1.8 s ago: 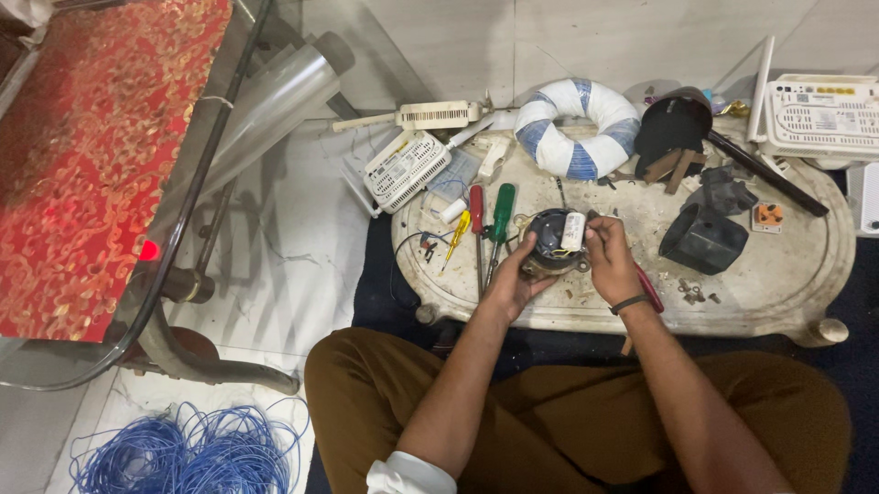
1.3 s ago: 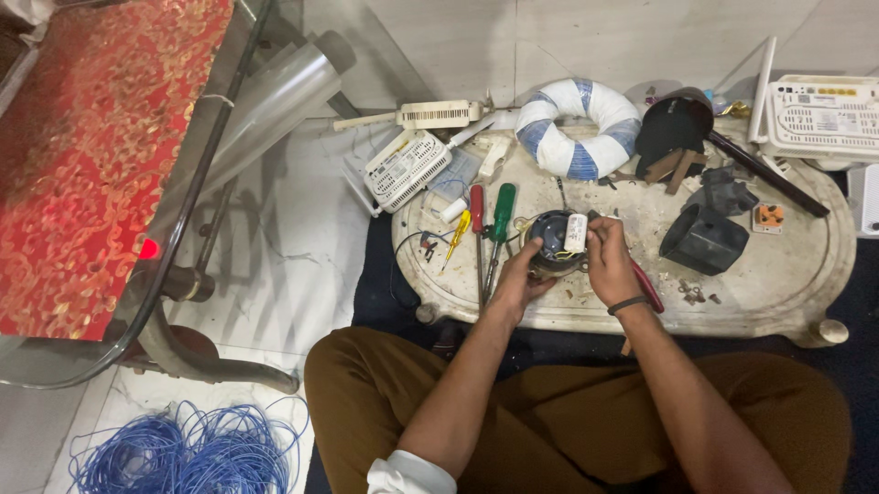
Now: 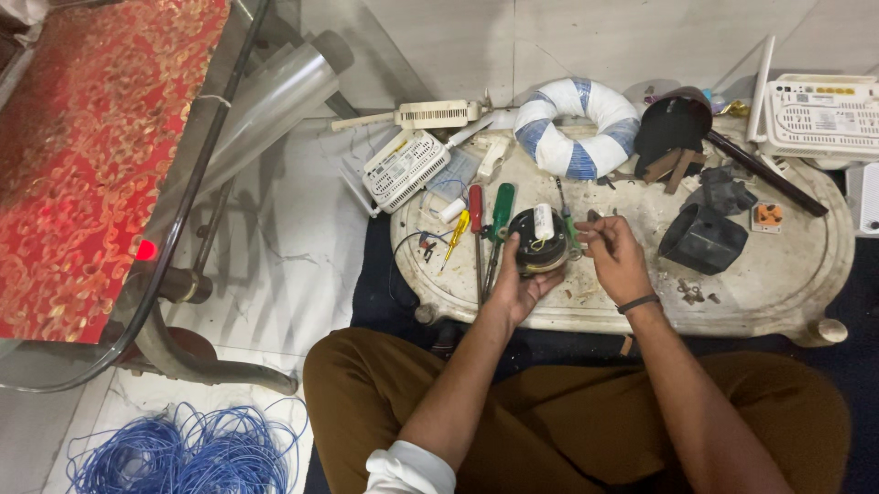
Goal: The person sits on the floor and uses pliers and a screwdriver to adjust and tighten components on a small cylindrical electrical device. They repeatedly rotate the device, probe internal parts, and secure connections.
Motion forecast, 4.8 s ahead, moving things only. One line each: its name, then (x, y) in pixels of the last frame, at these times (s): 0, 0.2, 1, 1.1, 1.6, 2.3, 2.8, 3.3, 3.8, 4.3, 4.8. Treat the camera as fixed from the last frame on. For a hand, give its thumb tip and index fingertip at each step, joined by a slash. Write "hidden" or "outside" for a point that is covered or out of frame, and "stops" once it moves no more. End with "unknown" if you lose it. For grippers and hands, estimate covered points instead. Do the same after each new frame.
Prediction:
black cylindrical motor with white capacitor: (540, 240) (540, 238) (548, 239) (550, 239) (548, 238) (558, 239) stops
left hand: (512, 235)/(547, 241) (515, 234)/(544, 240) (533, 238)/(550, 240) (535, 239)/(550, 240) (533, 237)/(548, 240) (548, 240)/(554, 243) stops
right hand: (592, 233)/(593, 230) (589, 235)/(590, 230) (593, 235)/(593, 235) (600, 229)/(600, 225) (616, 225)/(616, 221) (570, 256)/(572, 243) (570, 261)/(569, 251) (567, 263)/(572, 251) (565, 265)/(566, 250) (565, 262)/(566, 248) (559, 259)/(567, 247)

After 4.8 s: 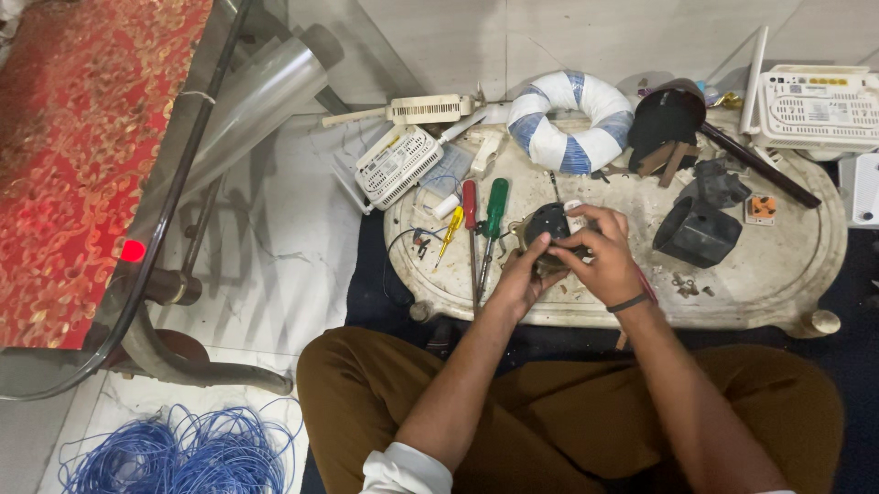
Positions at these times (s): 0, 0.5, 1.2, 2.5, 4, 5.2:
left hand: (543, 237)/(554, 237) (535, 231)/(554, 241) (535, 232)/(553, 236) (531, 231)/(537, 252) (527, 244)/(542, 247) (548, 261)/(544, 261)
right hand: (553, 255)/(560, 243) (548, 251)/(556, 238) (550, 250)/(554, 239) (555, 272)/(552, 224) (561, 260)/(558, 215) (561, 257)/(562, 212)

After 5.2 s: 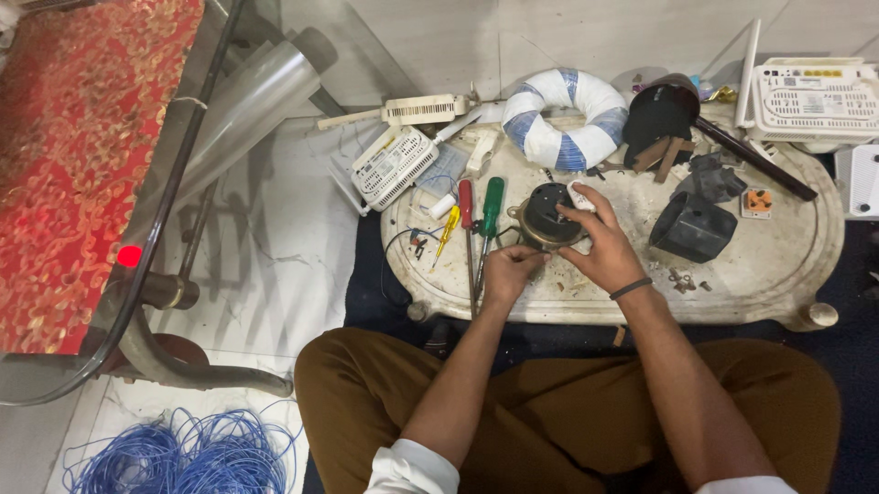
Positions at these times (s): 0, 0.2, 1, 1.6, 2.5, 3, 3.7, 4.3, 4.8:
left hand: (546, 259)/(541, 259) (549, 258)/(542, 260) (538, 256)/(545, 258) (533, 266)/(536, 248) (522, 228)/(532, 245) (523, 232)/(533, 248) (541, 263)/(545, 247) (551, 261)/(547, 249) (553, 261)/(544, 248)
right hand: (557, 254)/(557, 209) (557, 255)/(556, 210) (558, 254)/(558, 209) (554, 258)/(546, 216) (551, 235)/(547, 223) (553, 238)/(551, 225) (571, 223)/(574, 213) (575, 218)/(570, 213) (566, 224)/(560, 209)

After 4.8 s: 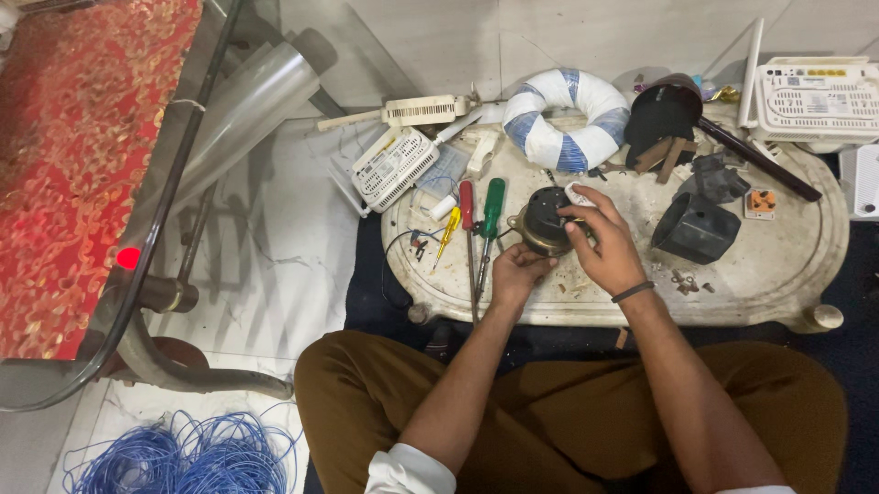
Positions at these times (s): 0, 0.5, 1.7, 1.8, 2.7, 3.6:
left hand: (555, 263)/(545, 250) (544, 256)/(543, 248) (547, 254)/(547, 250) (547, 255)/(546, 251) (528, 226)/(542, 244) (545, 227)/(537, 245)
right hand: (568, 226)/(561, 210) (565, 228)/(571, 201) (568, 232)/(571, 205) (566, 229)/(569, 202) (565, 233)/(562, 222) (560, 245)/(577, 241)

